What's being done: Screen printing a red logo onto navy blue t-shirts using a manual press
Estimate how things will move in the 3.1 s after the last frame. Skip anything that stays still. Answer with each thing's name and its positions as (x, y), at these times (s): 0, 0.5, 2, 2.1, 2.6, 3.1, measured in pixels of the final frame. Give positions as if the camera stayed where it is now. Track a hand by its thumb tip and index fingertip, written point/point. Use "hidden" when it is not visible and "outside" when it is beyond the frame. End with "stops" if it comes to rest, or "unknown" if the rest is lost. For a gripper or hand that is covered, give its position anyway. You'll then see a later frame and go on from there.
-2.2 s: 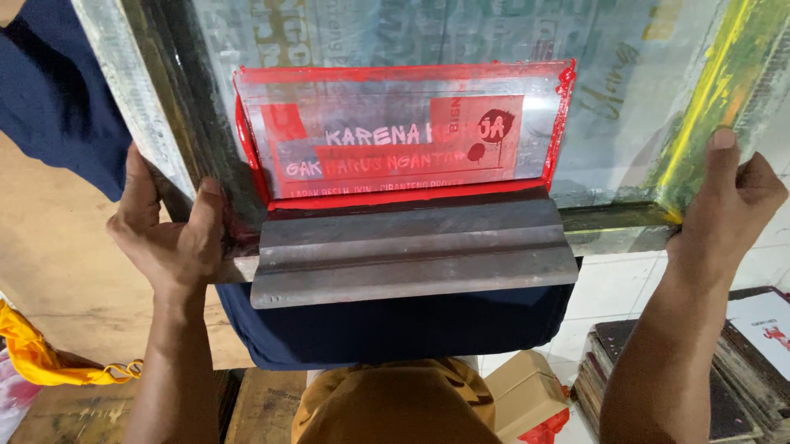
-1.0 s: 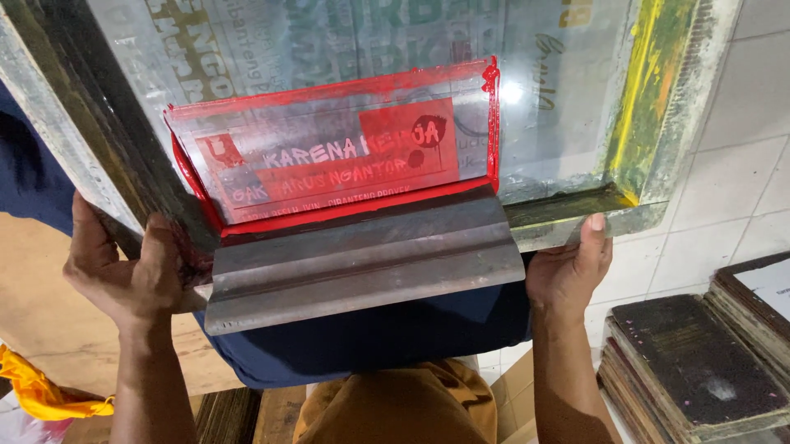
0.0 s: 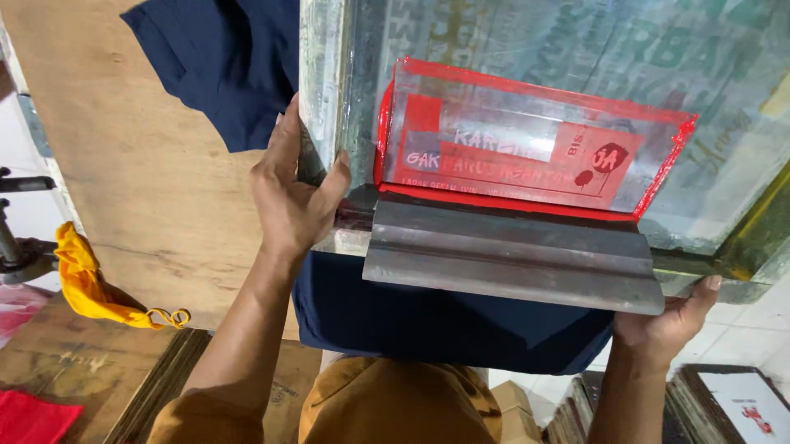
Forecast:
screen printing frame with red stencil: (555, 117) (555, 114) (562, 100) (561, 102) (550, 109) (551, 108)
gray metal squeegee: (512, 253) (512, 253) (558, 123) (541, 184) (554, 155) (571, 122)
right hand: (713, 279)/(698, 237) (545, 331)/(578, 283) (573, 176)/(556, 121) (548, 211)/(533, 169) (566, 191)/(550, 140) (572, 171)/(561, 115)

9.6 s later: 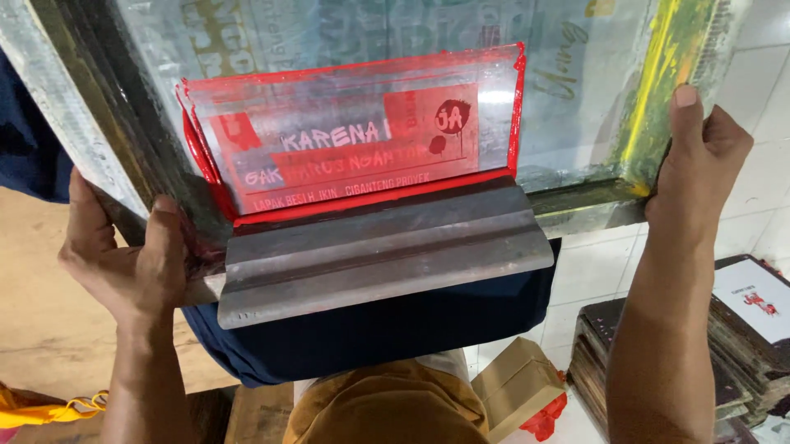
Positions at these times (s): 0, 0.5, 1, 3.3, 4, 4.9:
screen printing frame with red stencil: (383, 99) (381, 97) (385, 91) (377, 103) (383, 89) (374, 72)
left hand: (158, 209)/(104, 151) (159, 206)/(108, 154) (159, 209)/(111, 153) (164, 202)/(96, 156) (155, 206)/(109, 153) (153, 210)/(128, 176)
right hand: (684, 91)/(708, 153) (684, 91)/(703, 154) (682, 86)/(711, 151) (692, 196)/(671, 166) (602, 219)/(591, 223) (593, 218)/(587, 201)

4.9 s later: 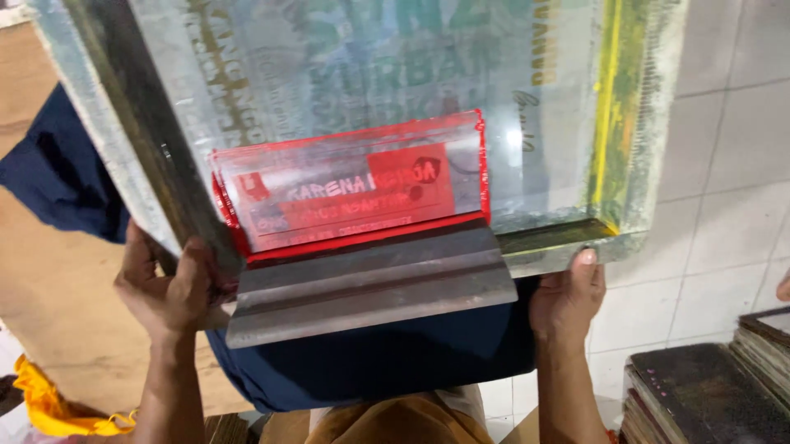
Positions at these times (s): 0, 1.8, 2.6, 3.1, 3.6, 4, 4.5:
screen printing frame with red stencil: (370, 130) (353, 144) (339, 150) (343, 139) stops
gray metal squeegee: (369, 285) (365, 275) (392, 252) (356, 190) (367, 203) (361, 139) (375, 192)
left hand: (190, 245)/(174, 217) (192, 233)/(140, 197) (190, 233)/(135, 196) stops
right hand: (586, 253)/(584, 237) (584, 283)/(620, 269) (390, 264)/(372, 242) (367, 205)/(336, 182) (369, 220)/(336, 194) (372, 170)/(330, 137) (378, 218)/(347, 193)

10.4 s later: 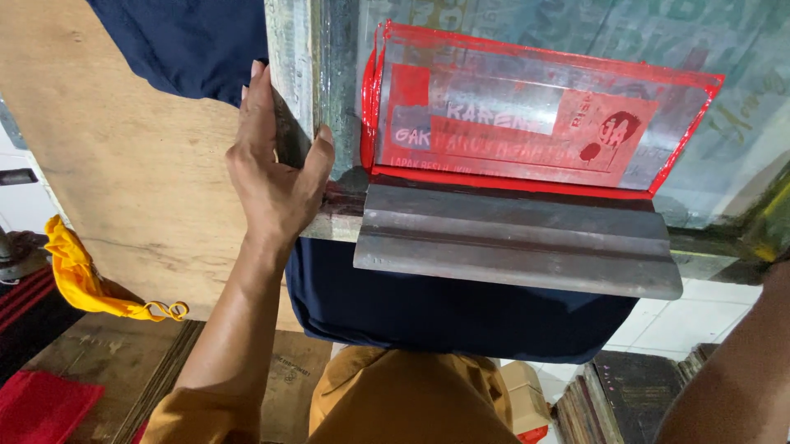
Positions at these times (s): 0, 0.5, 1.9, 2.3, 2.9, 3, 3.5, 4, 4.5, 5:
screen printing frame with red stencil: (549, 92) (554, 87) (547, 86) (540, 75) (542, 81) (542, 81) (539, 81) (544, 85) stops
gray metal squeegee: (516, 237) (508, 233) (476, 246) (466, 241) (463, 241) (464, 241) (469, 241) (504, 240) (506, 239) (496, 237)
left hand: (321, 132)/(261, 70) (311, 130)/(257, 66) (304, 138)/(248, 71) (303, 136)/(257, 69) (299, 138)/(276, 80) (300, 138)/(271, 73) (304, 138)/(271, 84) (310, 141)/(249, 67) stops

